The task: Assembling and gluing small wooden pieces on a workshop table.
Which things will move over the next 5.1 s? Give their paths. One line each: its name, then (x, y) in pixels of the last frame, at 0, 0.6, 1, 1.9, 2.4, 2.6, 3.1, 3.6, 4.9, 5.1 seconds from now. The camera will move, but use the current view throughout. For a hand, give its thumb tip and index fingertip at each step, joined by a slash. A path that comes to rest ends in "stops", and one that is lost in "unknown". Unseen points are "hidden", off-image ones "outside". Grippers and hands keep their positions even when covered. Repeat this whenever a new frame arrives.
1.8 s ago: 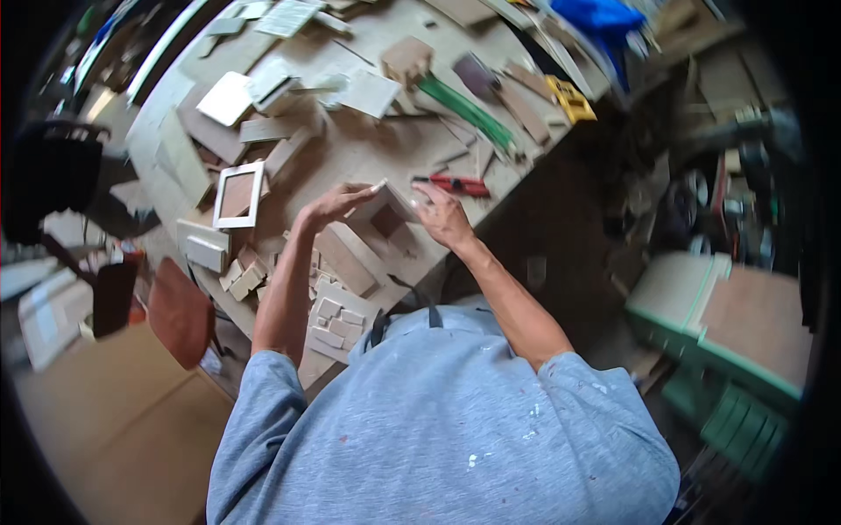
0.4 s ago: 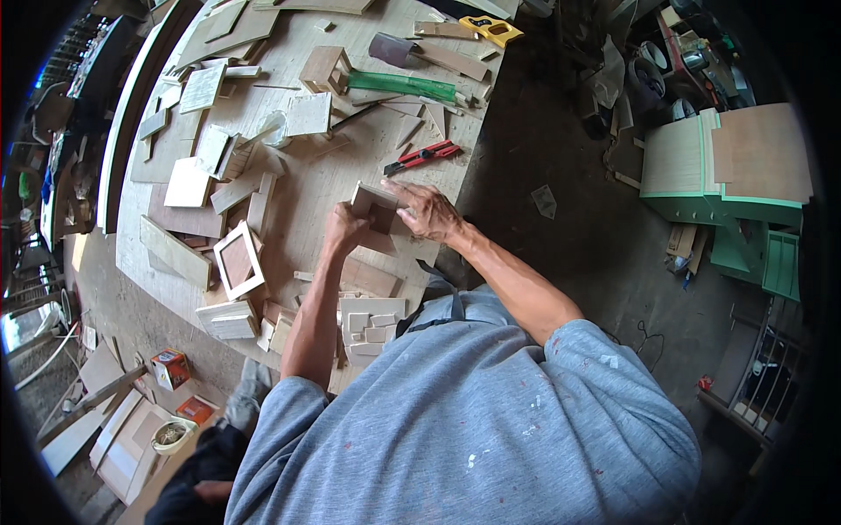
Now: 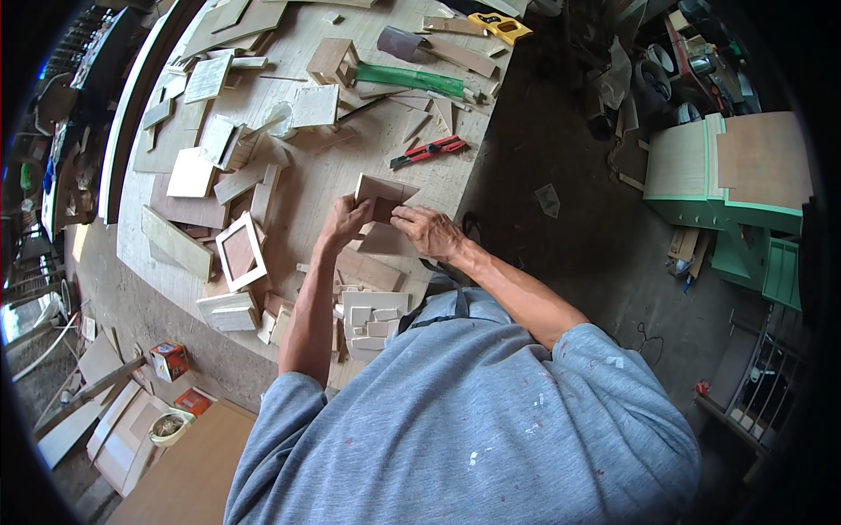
tapered plywood panel: (360, 192) (361, 190) (364, 191) (337, 203) stops
tapered plywood panel: (389, 192) (389, 193) (393, 189) (352, 185) (350, 183) (351, 182) (349, 181) (350, 182) hidden hidden
tapered plywood panel: (381, 241) (381, 241) (381, 241) (381, 241) (381, 241) (381, 241) (381, 241) (341, 268) (293, 216) (289, 215)
small reddish-brown plywood square: (384, 210) (385, 212) (388, 210) (366, 204) (363, 202) (364, 202) (366, 199) (365, 198) hidden hidden
left hand: (371, 200)/(370, 204) (370, 193)/(367, 208) (372, 198)/(371, 203) (362, 213)/(346, 208) (360, 210)/(348, 207) (359, 209)/(350, 205) (358, 208)/(349, 205) (342, 231)/(332, 220) (359, 207)/(357, 206) (359, 207)/(357, 206)
right hand: (409, 233)/(394, 220) (414, 220)/(423, 195) (401, 199)/(406, 182) (372, 181)/(375, 174) (370, 197)/(361, 189) (372, 201)/(364, 192) (375, 195)/(361, 187) (405, 255)/(375, 254) (369, 181)/(362, 176) (369, 182)/(362, 177)

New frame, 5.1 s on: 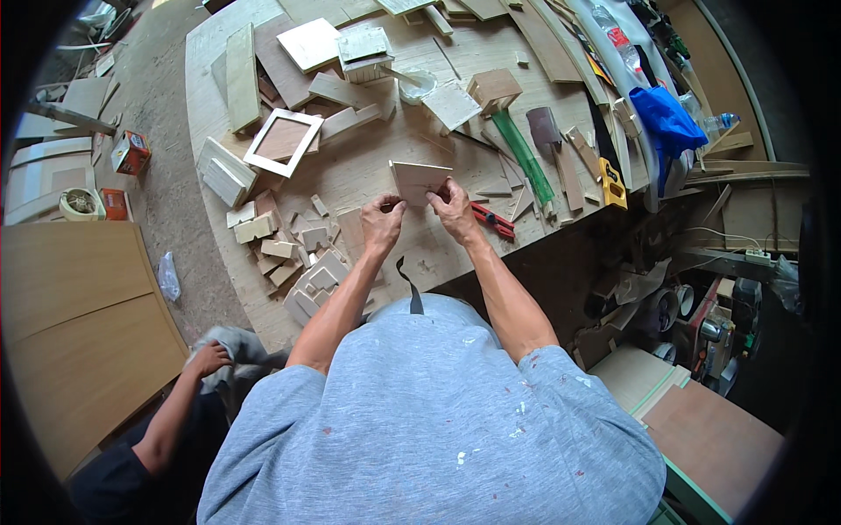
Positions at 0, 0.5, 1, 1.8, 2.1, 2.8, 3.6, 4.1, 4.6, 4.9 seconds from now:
tapered plywood panel: (419, 182) (419, 185) (418, 185) (419, 183) (419, 183) (418, 184) (420, 187) (417, 190) (409, 200) (404, 212)
right hand: (429, 194)/(427, 185) (429, 196)/(426, 186) (430, 195)/(426, 183) (430, 193)/(429, 183) (430, 195)/(430, 183) (425, 198)/(429, 185) (427, 206)/(427, 191) (436, 176)/(428, 160) (429, 171)/(418, 161) (420, 181)/(411, 175)

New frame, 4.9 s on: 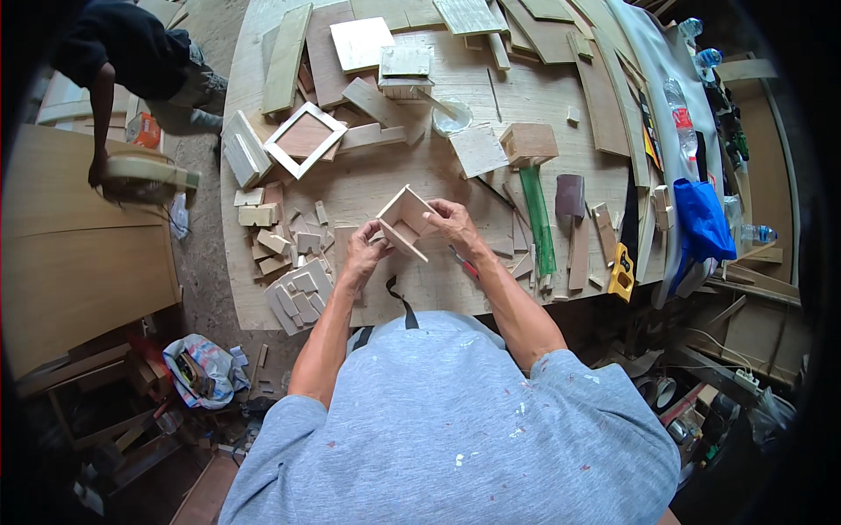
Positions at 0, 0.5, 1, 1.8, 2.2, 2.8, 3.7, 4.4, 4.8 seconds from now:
tapered plywood panel: (394, 206) (406, 171) (390, 144) stops
tapered plywood panel: (417, 211) (430, 185) (411, 154) (410, 158) (410, 161) (412, 168) (411, 166) (409, 167) (415, 175)
tapered plywood panel: (402, 241) (392, 206) (378, 182) (374, 177) (374, 176) (374, 176) (374, 173) (373, 174) (374, 184)
small reddish-brown plywood square: (403, 231) (393, 175) (393, 175) (393, 175) (393, 175) (393, 175) (393, 175) (393, 175) (393, 184)
left hand: (390, 238)/(390, 222) (390, 193)/(394, 181) (379, 166)/(380, 159) (372, 163)/(383, 175) (376, 164)/(383, 181) (374, 164)/(378, 180) (355, 158)/(379, 172) (376, 195)/(375, 179) (386, 206)/(381, 200)
right hand: (426, 217)/(420, 208) (425, 197)/(427, 179) (410, 165)/(414, 145) (418, 158)/(413, 172) (418, 160)/(413, 172) (417, 166)/(407, 177) (422, 162)/(413, 171) (418, 168)/(415, 166) (416, 183)/(413, 184)

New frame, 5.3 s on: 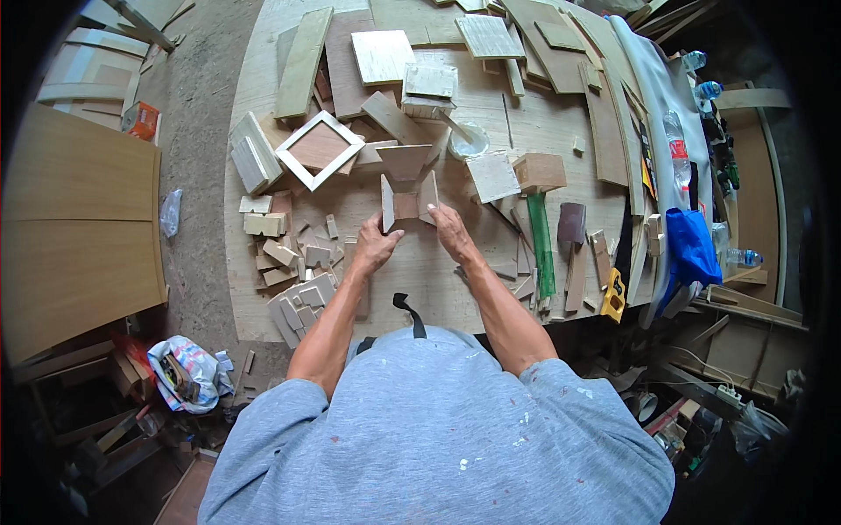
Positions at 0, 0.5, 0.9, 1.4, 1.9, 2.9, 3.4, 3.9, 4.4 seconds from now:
left hand: (400, 231)/(393, 219) (385, 210)/(384, 200) (388, 203)/(393, 201) (385, 201)/(394, 206) (390, 201)/(392, 202) (404, 225)/(386, 220) (399, 219)/(390, 223) stops
right hand: (431, 205)/(423, 209) (425, 206)/(431, 198) (414, 217)/(411, 210) (411, 217)/(408, 212) (414, 217)/(406, 209) (433, 214)/(451, 199) (433, 209)/(442, 204) (425, 211)/(425, 215) (420, 209)/(427, 216)

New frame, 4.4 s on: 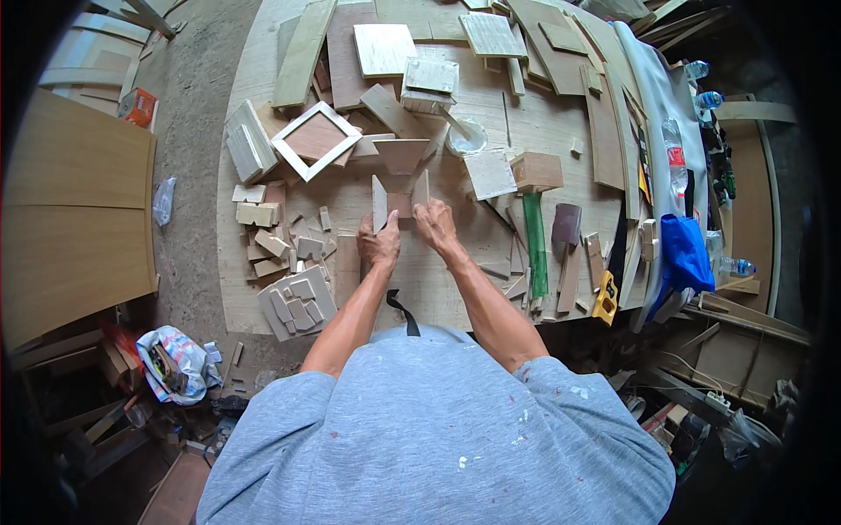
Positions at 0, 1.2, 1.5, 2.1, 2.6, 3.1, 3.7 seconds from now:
left hand: (395, 212)/(382, 219) (397, 216)/(382, 217) (392, 231)/(384, 221) (371, 208)/(377, 212) (356, 192)/(365, 196) (354, 186)/(371, 193) (344, 193)/(351, 199)
right hand: (415, 204)/(422, 211) (412, 199)/(415, 214) (416, 198)/(416, 211) (417, 191)/(422, 209) (433, 177)/(412, 195) (435, 178)/(415, 193) (444, 194)/(438, 204)

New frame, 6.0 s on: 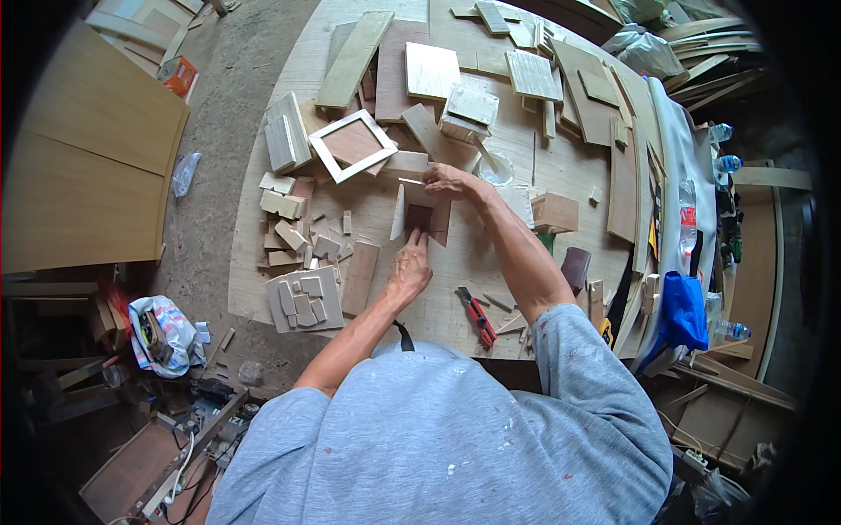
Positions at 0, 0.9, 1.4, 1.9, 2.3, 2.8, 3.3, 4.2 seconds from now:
right hand: (426, 189)/(433, 188) (421, 199)/(418, 195) (418, 199)/(420, 195) (416, 199)/(418, 195) (417, 199)/(420, 197) stops

